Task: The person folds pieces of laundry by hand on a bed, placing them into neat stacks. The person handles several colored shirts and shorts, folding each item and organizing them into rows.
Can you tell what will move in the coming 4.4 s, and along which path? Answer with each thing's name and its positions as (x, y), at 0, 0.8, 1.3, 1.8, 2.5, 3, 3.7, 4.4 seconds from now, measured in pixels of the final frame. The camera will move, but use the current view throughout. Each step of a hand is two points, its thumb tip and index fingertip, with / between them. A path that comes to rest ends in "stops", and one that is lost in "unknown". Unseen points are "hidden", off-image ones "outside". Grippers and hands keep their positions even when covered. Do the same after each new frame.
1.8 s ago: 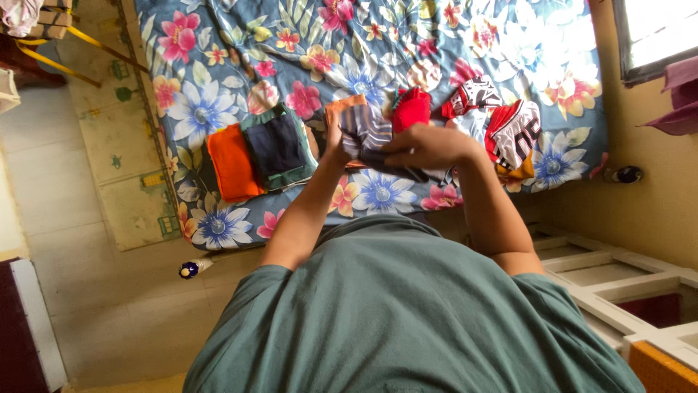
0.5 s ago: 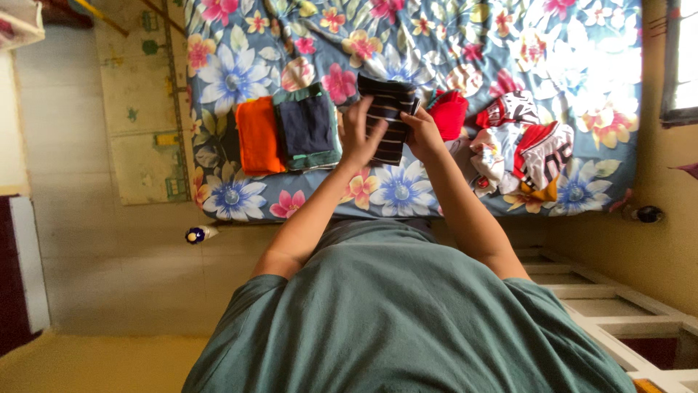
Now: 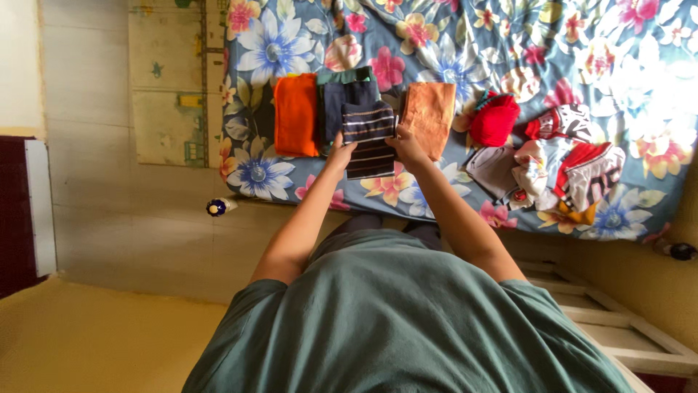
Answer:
navy striped garment: (369, 139) (357, 118) (350, 122) stops
light blue pants: (553, 156) (553, 156) (553, 156) (553, 156) (562, 153) (569, 158) (558, 155) (536, 127)
white printed top with red trim: (531, 175) (531, 175) (531, 175) (541, 171) (501, 191) stops
left hand: (357, 142)/(352, 127) (343, 136)/(327, 120) (440, 140)/(439, 115) (502, 176)/(513, 156) (494, 172)/(497, 156) (534, 160)/(532, 153) (553, 141)/(563, 121) (518, 113)/(522, 105)
right hand: (385, 139)/(383, 129) (382, 150)/(394, 129) (470, 172)/(481, 160) (514, 191)/(521, 180) (552, 164)/(553, 167) (633, 168)/(632, 159) (594, 167)/(610, 144) (583, 140)/(602, 129)

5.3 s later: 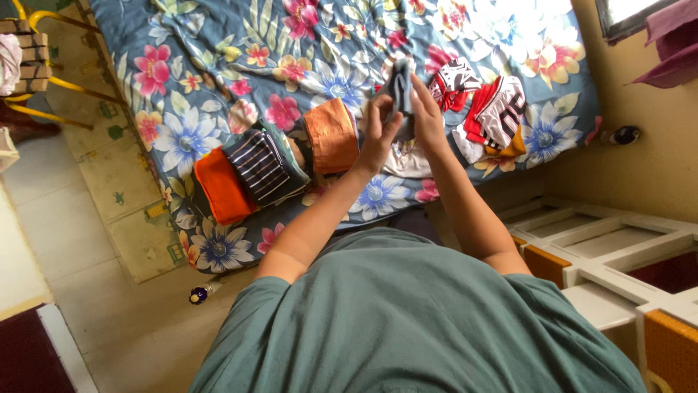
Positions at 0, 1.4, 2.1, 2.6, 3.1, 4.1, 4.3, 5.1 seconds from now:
light blue pants: (401, 96) (377, 132) (387, 142) (386, 141) (387, 140) (385, 145) (387, 142) (348, 149)
left hand: (400, 114)/(393, 99) (355, 146)/(359, 139) (340, 149)/(333, 144) (329, 148)/(317, 154) (329, 151)/(326, 157) (350, 144)/(347, 140) (353, 145)/(352, 141) (329, 146)/(316, 141)
right hand: (413, 95)/(410, 76) (416, 118)/(405, 117) (445, 147)/(448, 145) (430, 147)/(431, 131) (440, 152)/(444, 136) (434, 143)/(444, 144) (438, 139)/(443, 134) (372, 144)/(376, 137)

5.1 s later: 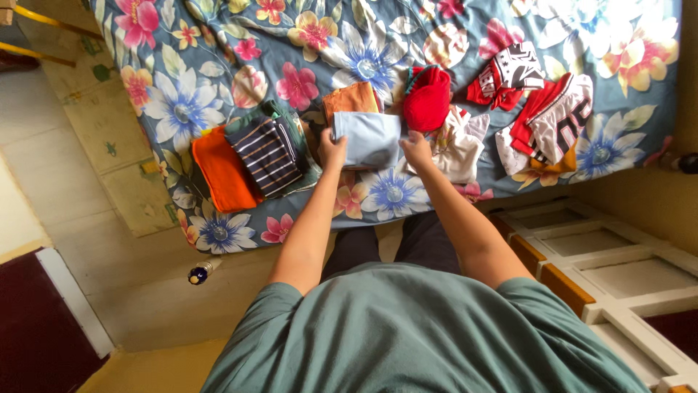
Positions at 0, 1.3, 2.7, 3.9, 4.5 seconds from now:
light blue pants: (368, 140) (285, 165) (277, 144) stops
white printed top with red trim: (458, 145) (458, 145) (458, 145) (497, 139) (450, 138)
left hand: (346, 133)/(332, 125) (270, 173)/(270, 160) (368, 140)/(359, 118) (451, 140)/(470, 110) (412, 141)/(407, 128)
right hand: (396, 138)/(401, 128) (296, 164)/(291, 139) (426, 148)/(435, 128) (485, 150)/(491, 132) (492, 120)/(502, 97)

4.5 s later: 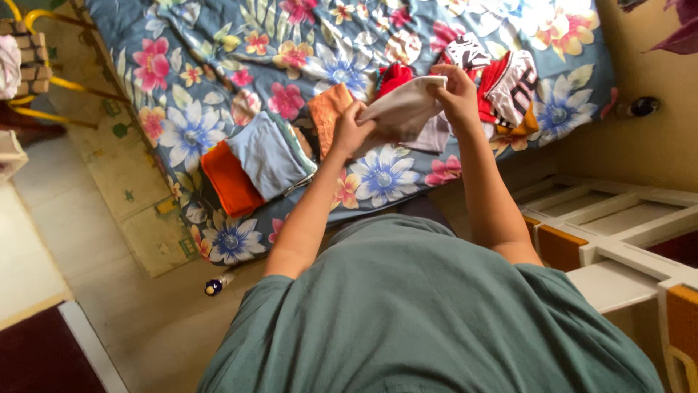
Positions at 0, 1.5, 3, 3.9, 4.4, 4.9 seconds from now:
white printed top with red trim: (401, 109) (366, 130) (371, 129) (353, 182) (374, 169) (366, 172)
gray garment: (432, 135) (432, 135) (432, 135) (432, 135) (424, 116) (427, 108)
left hand: (374, 121)/(369, 113) (317, 122)/(308, 111) (354, 128)/(350, 112) (336, 170)/(327, 157) (357, 171)/(350, 157) (372, 170)/(367, 160)
right hand: (430, 87)/(433, 67) (395, 126)/(390, 107) (386, 131)/(390, 112) (364, 172)/(368, 168) (430, 145)/(436, 139) (425, 136)/(429, 136)

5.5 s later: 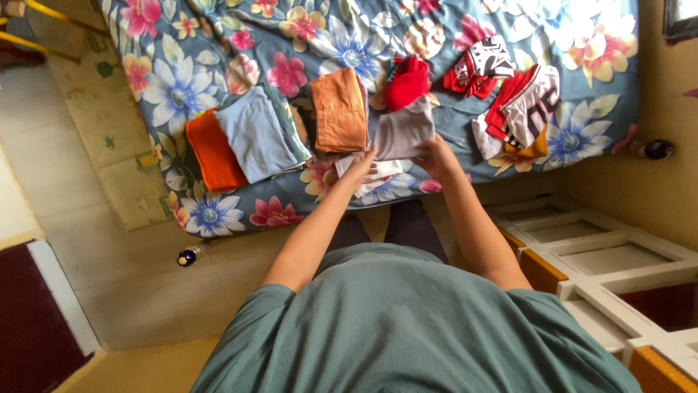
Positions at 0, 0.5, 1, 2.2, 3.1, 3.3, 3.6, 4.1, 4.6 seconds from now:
gray garment: (404, 130) (332, 118) (341, 110) (348, 102) stops
red and white numbered jersey: (525, 105) (525, 105) (525, 105) (528, 101) (468, 95) stops
mustard yellow garment: (534, 145) (534, 145) (534, 145) (534, 145) (526, 112) (530, 114) (568, 82) (428, 108) (378, 139)
left hand: (375, 149)/(375, 156) (324, 140)/(319, 130) (337, 137)/(322, 124) (440, 132)/(437, 124) (435, 135)/(432, 129) (431, 134)/(428, 129) (431, 124)/(430, 121) (407, 96)/(429, 101) (369, 129)/(384, 127)
right hand: (424, 142)/(422, 135) (355, 140)/(359, 123) (388, 137)/(396, 124) (523, 120)/(528, 113) (530, 129)/(536, 138) (533, 129)/(540, 135) (542, 102)/(562, 88) (429, 165)/(425, 143) (405, 139)/(405, 133)

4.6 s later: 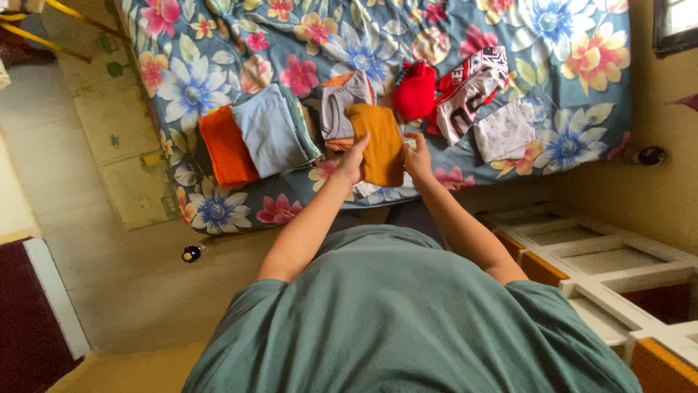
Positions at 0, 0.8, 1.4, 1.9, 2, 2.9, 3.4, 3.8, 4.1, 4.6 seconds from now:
mustard yellow garment: (377, 144) (355, 166) (269, 121) (273, 125) (271, 132) stops
white garment with gray pattern: (505, 131) (505, 131) (505, 131) (505, 131) (505, 131) (505, 131) (530, 114) (522, 118) (521, 120) (511, 123)
left hand: (369, 133)/(383, 131) (335, 164)/(328, 148) (244, 142)/(220, 119) (260, 147)/(233, 136) (260, 146)/(234, 134) (436, 115)/(433, 92) (504, 106)/(508, 94) (507, 113)/(503, 99) (509, 112)/(502, 96) (512, 119)/(514, 115)
right hand: (403, 145)/(403, 139) (372, 154)/(379, 149) (294, 129)/(288, 97) (298, 136)/(300, 109) (303, 136)/(307, 110) (476, 133)/(489, 118) (531, 127)/(541, 125) (525, 126)/(524, 134) (530, 128)/(530, 133) (524, 124)/(510, 123)

